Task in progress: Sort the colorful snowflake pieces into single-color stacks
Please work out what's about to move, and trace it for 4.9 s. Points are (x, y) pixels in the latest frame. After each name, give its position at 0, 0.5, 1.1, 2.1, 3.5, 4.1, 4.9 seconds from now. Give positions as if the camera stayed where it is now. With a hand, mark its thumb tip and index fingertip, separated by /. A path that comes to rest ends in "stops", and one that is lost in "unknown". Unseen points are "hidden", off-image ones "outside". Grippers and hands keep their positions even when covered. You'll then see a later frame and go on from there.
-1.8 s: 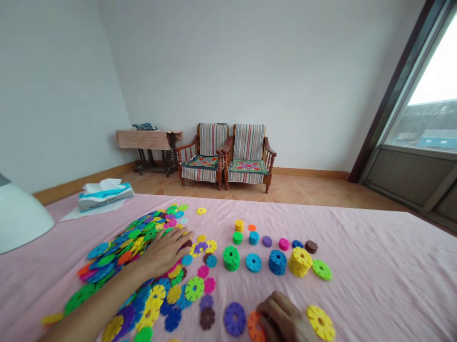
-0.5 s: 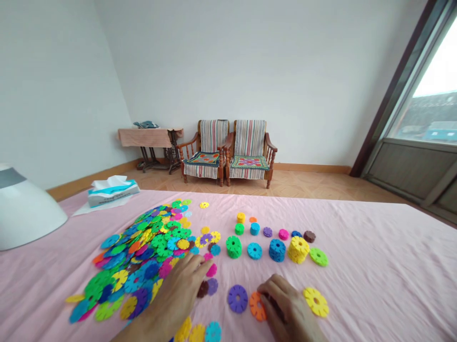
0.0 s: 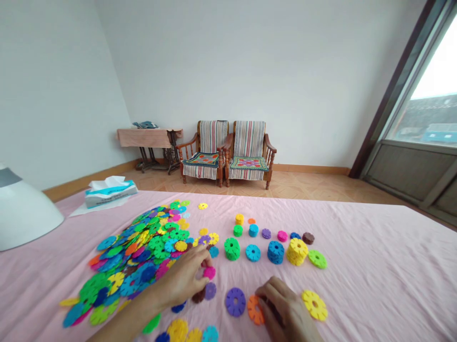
small pink snowflake piece: (209, 273) (209, 273) (248, 297) (260, 293) (284, 223) (282, 232) (281, 232)
left hand: (203, 280)/(209, 275) (203, 281)/(210, 272) (248, 298)/(247, 274) unknown
right hand: (261, 298)/(257, 306) (261, 298)/(257, 306) (251, 312)/(248, 287) (259, 300)/(257, 286) (284, 226)/(285, 222) (280, 234)/(282, 228) (259, 298)/(250, 286)

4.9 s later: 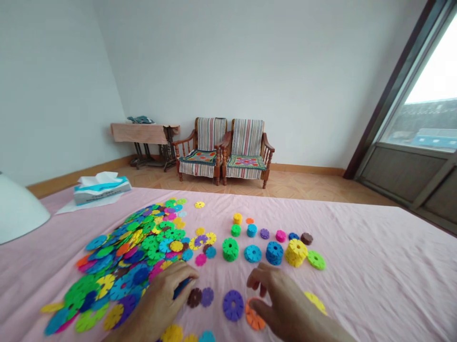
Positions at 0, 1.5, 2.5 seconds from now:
left hand: (194, 282)/(200, 284) (196, 284)/(202, 290) (196, 293)/(203, 290)
right hand: (258, 301)/(248, 289) (240, 315)/(236, 295) (238, 304)/(231, 286)

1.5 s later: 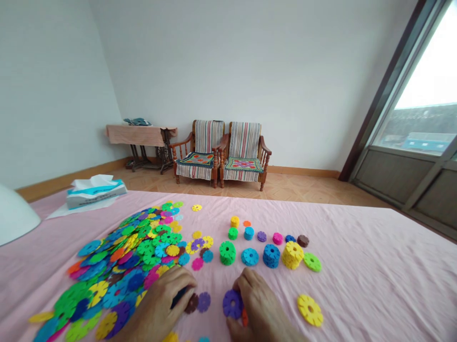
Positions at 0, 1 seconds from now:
left hand: (193, 288)/(199, 295) (193, 298)/(200, 295)
right hand: (238, 320)/(233, 299) (235, 309)/(229, 290)

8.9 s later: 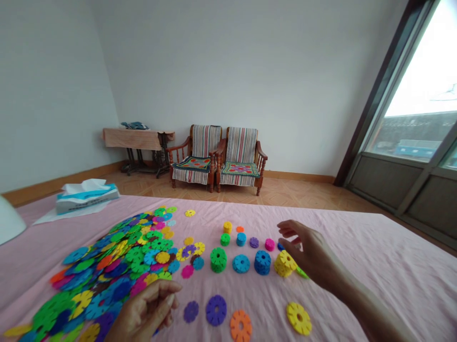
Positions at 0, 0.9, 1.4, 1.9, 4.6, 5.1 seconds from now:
small light blue snowflake piece: hidden outside outside outside (225, 320) (242, 236)
right hand: (282, 241)/(277, 233) (260, 321)/(247, 309) outside/(237, 324) (307, 325)/(287, 293) (229, 313)/(227, 291) (244, 236)/(243, 233)

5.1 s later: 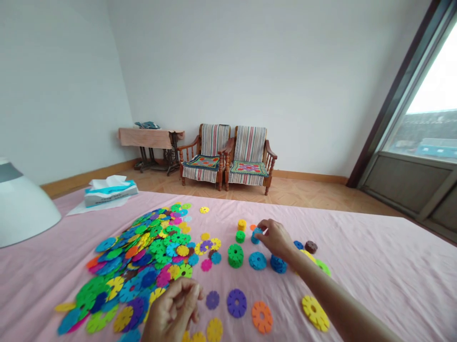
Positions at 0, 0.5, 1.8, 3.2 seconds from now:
small purple snowflake piece: (212, 300) (212, 300) (212, 299) (269, 240)
right hand: (259, 234)/(258, 230) (257, 237)/(257, 232) (215, 308)/(213, 292) (267, 239)/(267, 232)

